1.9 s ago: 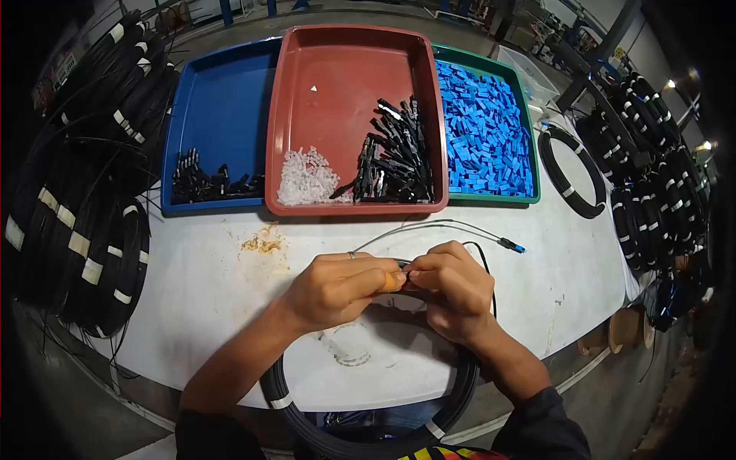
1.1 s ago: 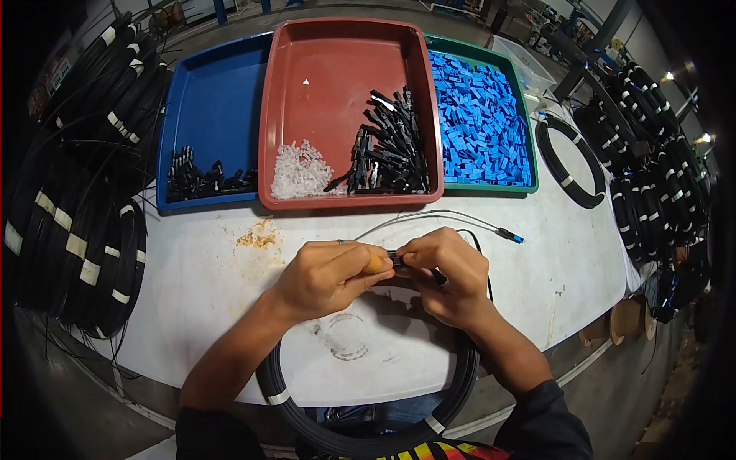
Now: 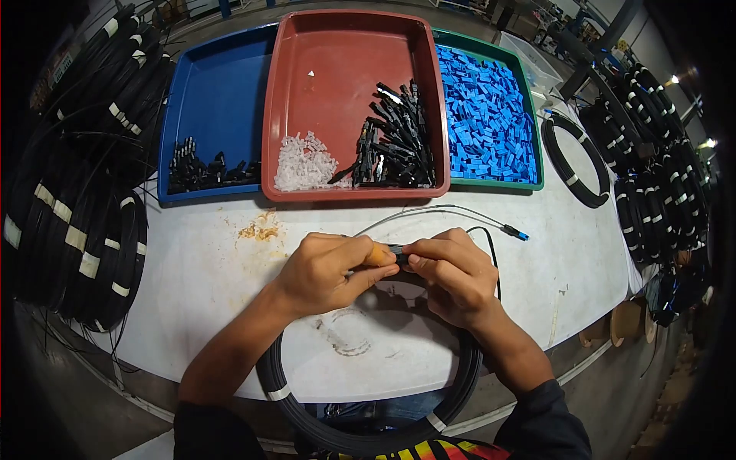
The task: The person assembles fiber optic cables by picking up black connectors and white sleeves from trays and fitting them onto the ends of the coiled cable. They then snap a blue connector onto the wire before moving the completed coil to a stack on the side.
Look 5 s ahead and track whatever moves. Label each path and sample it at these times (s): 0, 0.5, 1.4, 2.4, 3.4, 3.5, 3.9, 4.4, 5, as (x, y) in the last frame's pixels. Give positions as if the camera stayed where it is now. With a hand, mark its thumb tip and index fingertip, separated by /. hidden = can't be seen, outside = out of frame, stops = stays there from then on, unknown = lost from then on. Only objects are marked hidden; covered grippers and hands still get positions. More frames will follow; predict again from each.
left hand: (391, 273)/(376, 264) (382, 273)/(375, 270) (377, 273)/(371, 270) (391, 281)/(377, 279) (390, 279)/(380, 276) (391, 277)/(379, 279) (388, 274)/(376, 280) (386, 274)/(377, 276) (375, 269)/(369, 277)
right hand: (419, 269)/(417, 260) (419, 265)/(418, 260) (414, 266)/(414, 262) (421, 280)/(416, 271) (419, 280)/(415, 268) (420, 281)/(414, 269) (422, 278)/(419, 270) (416, 274)/(418, 265) (408, 267)/(439, 210)

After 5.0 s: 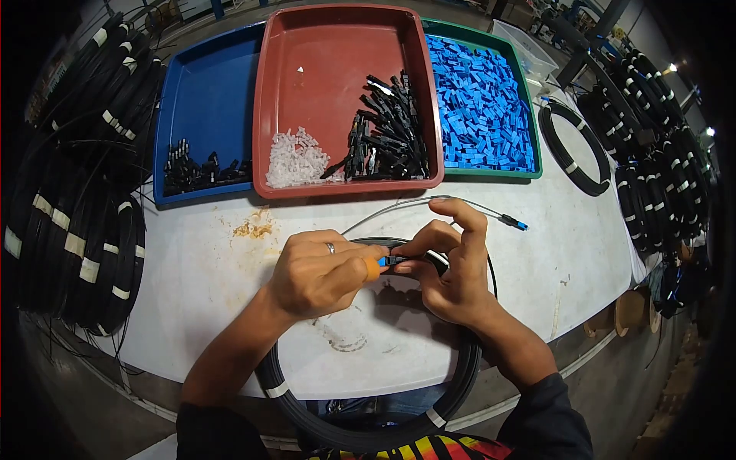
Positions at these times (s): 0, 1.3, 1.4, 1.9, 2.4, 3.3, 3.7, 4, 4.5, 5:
black cable coil with blue connectors: (368, 345) (369, 351) (367, 353) (290, 415) (369, 424) (385, 366) (389, 363) stops
blue connector housing: (383, 262) (473, 185) (471, 186) (602, 253) (446, 176) (491, 197) (491, 197) (491, 197) (491, 197) hidden
left hand: (367, 263)/(360, 272) (273, 416)/(232, 380) (290, 413)/(239, 381) outside outside (383, 459)/outside (364, 388)/(364, 349) (307, 288)/(325, 251) (304, 288)/(303, 269) (303, 285)/(305, 268)
right hand: (401, 260)/(430, 201) (396, 276)/(385, 233) (400, 277)/(381, 234) (431, 340)/(451, 283) (420, 327)/(418, 307) (504, 284)/(497, 232) (427, 255)/(431, 235) (430, 264)/(420, 250) (357, 237)/(351, 217) (489, 266)/(463, 235)

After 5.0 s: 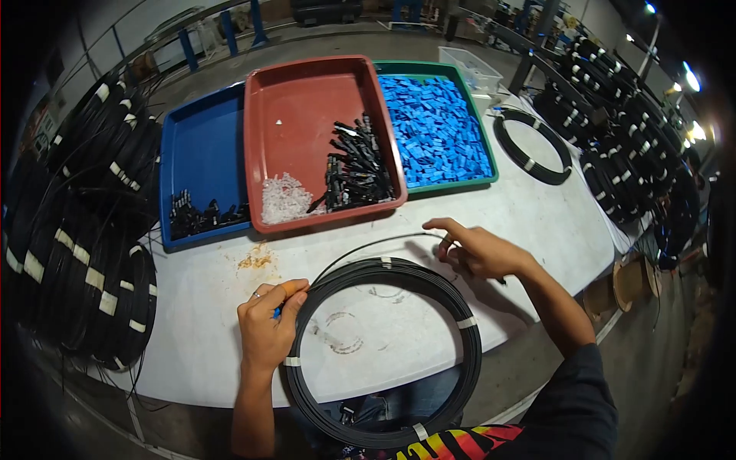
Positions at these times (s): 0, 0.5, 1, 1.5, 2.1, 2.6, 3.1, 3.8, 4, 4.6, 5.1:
black cable coil with blue connectors: (382, 352) (390, 350) (391, 330) (557, 216) (539, 151) (536, 143) (535, 144) (534, 147) (537, 151) (538, 150) (541, 144)
left hand: (301, 296)/(302, 282) (317, 324)/(318, 285) (317, 325)/(300, 286) (497, 180)/(499, 145) (505, 123)/(507, 105) (504, 115)/(506, 97) (505, 117)/(506, 100) (502, 125)/(489, 105) (505, 130)/(493, 110) (520, 129)/(496, 114) (269, 121)/(253, 109)
right hand: (459, 262)/(431, 240) (450, 347)/(478, 297) (461, 330)/(473, 295) (608, 229)/(613, 208) (571, 153)/(573, 143) (565, 147)/(566, 137) (564, 148)/(565, 138) (565, 148)/(566, 141) (567, 150)/(568, 142) (572, 155)/(575, 149) (387, 140)/(380, 129)

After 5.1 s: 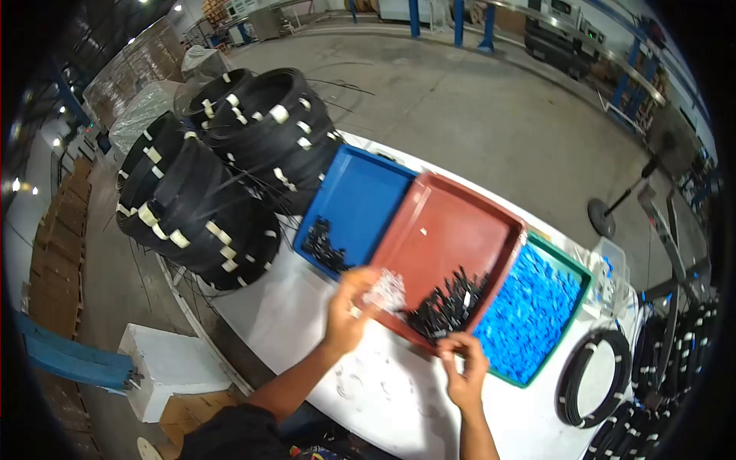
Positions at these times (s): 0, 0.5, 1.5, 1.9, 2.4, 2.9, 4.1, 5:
black cable coil with bare ends: hidden (248, 104) (320, 356) (338, 404) (352, 402) (350, 401) (335, 393) (333, 379)
left hand: (379, 298)/(378, 276) (243, 126)/(224, 146) (260, 356)/(251, 305) (295, 395)/(284, 372) (316, 391)/(310, 364) (344, 335)/(349, 317) (383, 374)/(397, 391) (306, 241)/(310, 237)
right hand: (442, 351)/(449, 338) (279, 83)/(335, 85) (380, 374)/(407, 327) (389, 412)/(407, 390) (409, 395)/(420, 383) (420, 370)/(432, 363) (379, 324)/(386, 322) (369, 346)/(372, 345)

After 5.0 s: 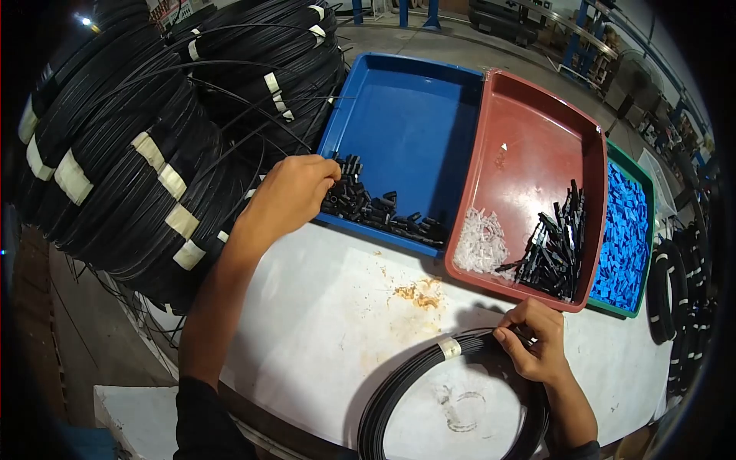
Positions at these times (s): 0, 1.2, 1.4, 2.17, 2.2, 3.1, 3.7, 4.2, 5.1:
black cable coil with bare ends: (454, 414) (452, 408) (452, 407) (452, 405) (452, 405) (468, 429) (479, 430) (460, 424) (455, 414)
small black connector cap: hidden (346, 165) (344, 165) (356, 170) (357, 170) (491, 270) (524, 339) hidden hidden
left hand: (335, 184)/(338, 176) (344, 168)/(348, 161) (331, 167)/(343, 157) (346, 173)/(359, 164) (346, 174)/(359, 165) (489, 278)/(489, 259) (517, 344)/(523, 331) (507, 342)/(517, 338) (374, 193)/(393, 193)

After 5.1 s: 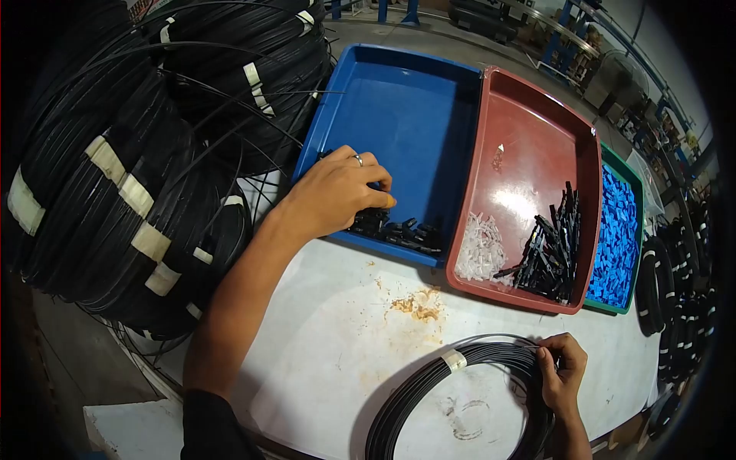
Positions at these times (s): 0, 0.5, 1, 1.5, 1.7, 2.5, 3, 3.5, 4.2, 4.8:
black cable coil with bare ends: (460, 422) (459, 420) (457, 421) (478, 434) (486, 438) (500, 436) stops
small black connector cap: hidden hidden (378, 198) (526, 289) (545, 310) (542, 332) (543, 338) (545, 355) hidden hidden
left hand: (366, 198)/(386, 197) (378, 199)/(392, 196) (374, 200)/(375, 192) (517, 294)/(523, 282) (542, 316)/(544, 305) (535, 339)/(541, 329) (534, 346)/(541, 337) (537, 361)/(546, 352) (529, 359)/(536, 359) (540, 308)/(540, 295)
right hand: (540, 349)/(543, 349) (540, 351)/(542, 349) (540, 351)/(542, 350) (543, 358)/(548, 354) (549, 357)/(555, 352) (561, 345)/(562, 345) (561, 348)/(560, 347) (553, 357)/(560, 356) (538, 368)/(547, 357) (539, 364)/(544, 356)

